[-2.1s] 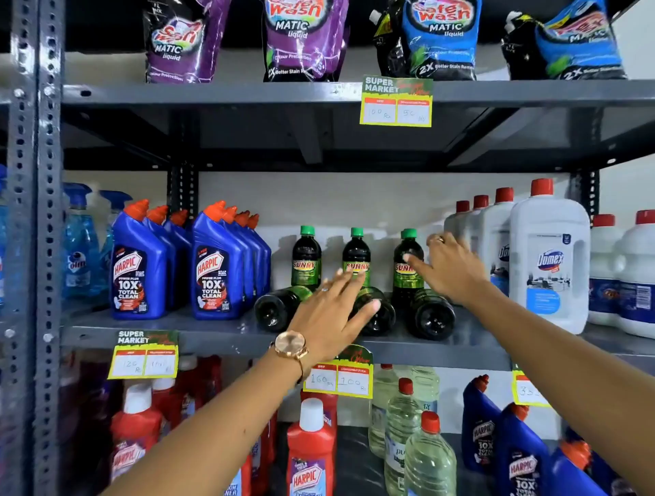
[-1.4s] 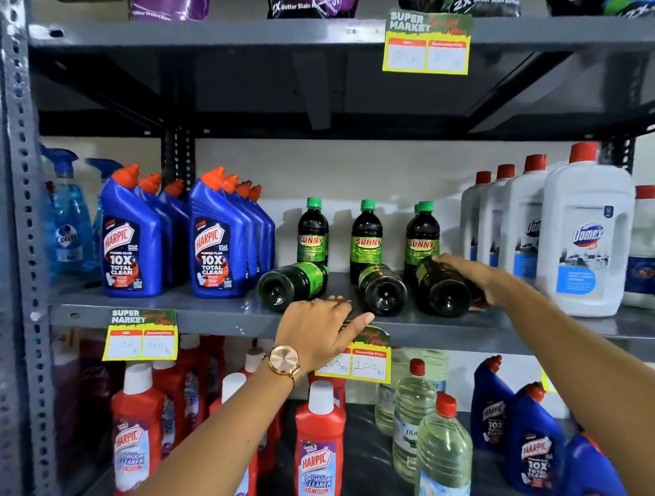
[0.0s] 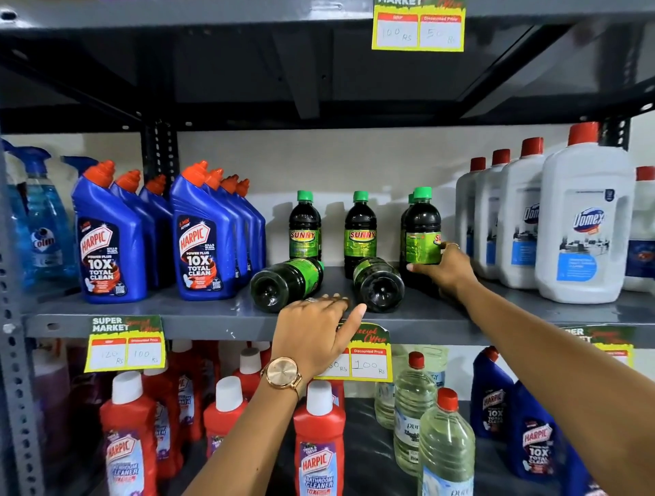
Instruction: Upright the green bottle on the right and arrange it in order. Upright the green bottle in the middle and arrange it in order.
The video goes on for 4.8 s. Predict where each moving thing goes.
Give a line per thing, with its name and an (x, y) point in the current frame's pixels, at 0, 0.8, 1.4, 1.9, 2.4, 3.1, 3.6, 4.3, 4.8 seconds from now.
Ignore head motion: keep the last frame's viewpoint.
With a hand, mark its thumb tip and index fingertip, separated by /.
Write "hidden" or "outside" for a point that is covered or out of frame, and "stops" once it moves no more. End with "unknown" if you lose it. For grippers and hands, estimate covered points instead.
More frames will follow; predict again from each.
dark green Sunny bottle with green cap: (378, 283) (378, 283) (378, 283) (377, 285) (378, 269) (368, 241) stops
left hand: (362, 303)/(343, 316) (361, 303)/(342, 318) (363, 304)/(345, 315) (265, 291)/(254, 272) (260, 304)/(240, 315) (259, 302)/(242, 312) stops
right hand: (407, 268)/(430, 255) (406, 277)/(438, 259) (405, 278)/(448, 259) (356, 253)/(386, 280) (367, 242)/(381, 263) (351, 267)/(372, 258) (344, 271)/(381, 255) (352, 271)/(374, 262) (344, 274)/(382, 257)

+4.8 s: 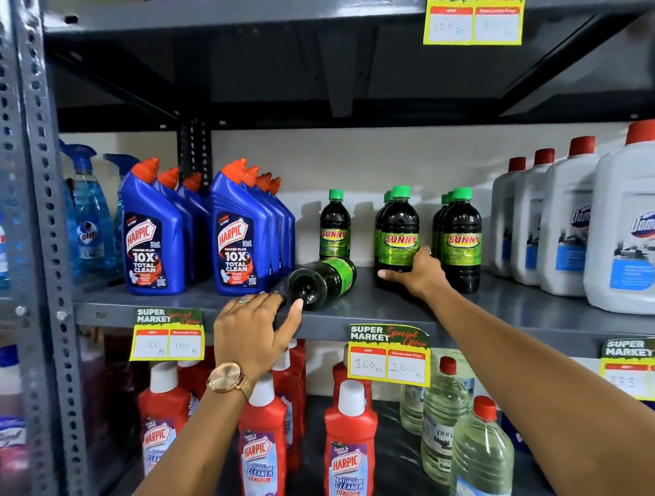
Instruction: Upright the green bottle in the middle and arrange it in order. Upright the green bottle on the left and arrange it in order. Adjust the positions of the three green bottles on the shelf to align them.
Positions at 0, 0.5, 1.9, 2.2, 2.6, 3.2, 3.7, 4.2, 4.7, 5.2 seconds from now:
dark green Sunny bottle with green cap: (321, 281) (317, 282) (330, 239) (333, 239) (333, 240) (333, 238) (335, 238) (335, 237) (330, 232) (335, 239)
left hand: (297, 300)/(280, 308) (296, 306)/(279, 299) (292, 303)/(278, 301) (293, 302)/(279, 300) (292, 302)/(279, 300) (292, 303)/(279, 300) (292, 302)/(280, 302) (293, 304)/(280, 303) (356, 268)/(322, 208) (350, 274)/(319, 248)
right hand: (377, 274)/(415, 258) (308, 235)/(345, 275) (313, 257)/(325, 251) (315, 251)/(341, 249) (320, 251)/(337, 252) (312, 268)/(345, 253) (314, 267)/(348, 250) (312, 269)/(350, 250) (367, 207)/(406, 196) (383, 270)/(401, 257)

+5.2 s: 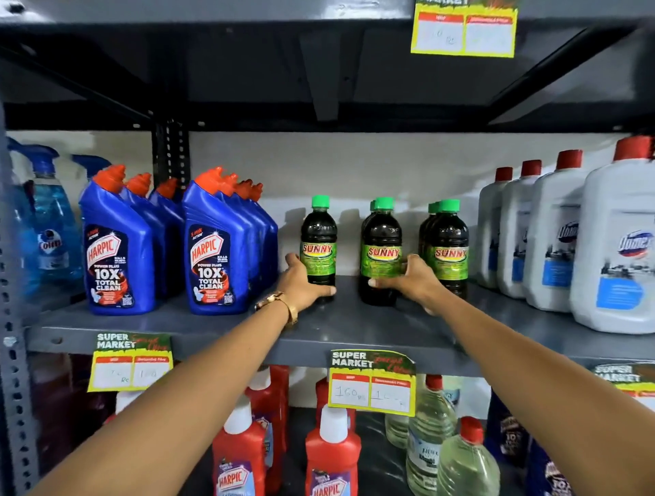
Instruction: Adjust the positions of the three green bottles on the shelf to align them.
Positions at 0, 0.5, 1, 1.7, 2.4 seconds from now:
left hand: (334, 289)/(302, 260) (330, 289)/(305, 263) (329, 289)/(304, 265) (389, 290)/(356, 254) (393, 292)/(359, 266)
right hand: (368, 284)/(387, 271) (369, 282)/(390, 266) (370, 280)/(388, 263) (432, 279)/(479, 261) (436, 292)/(464, 282)

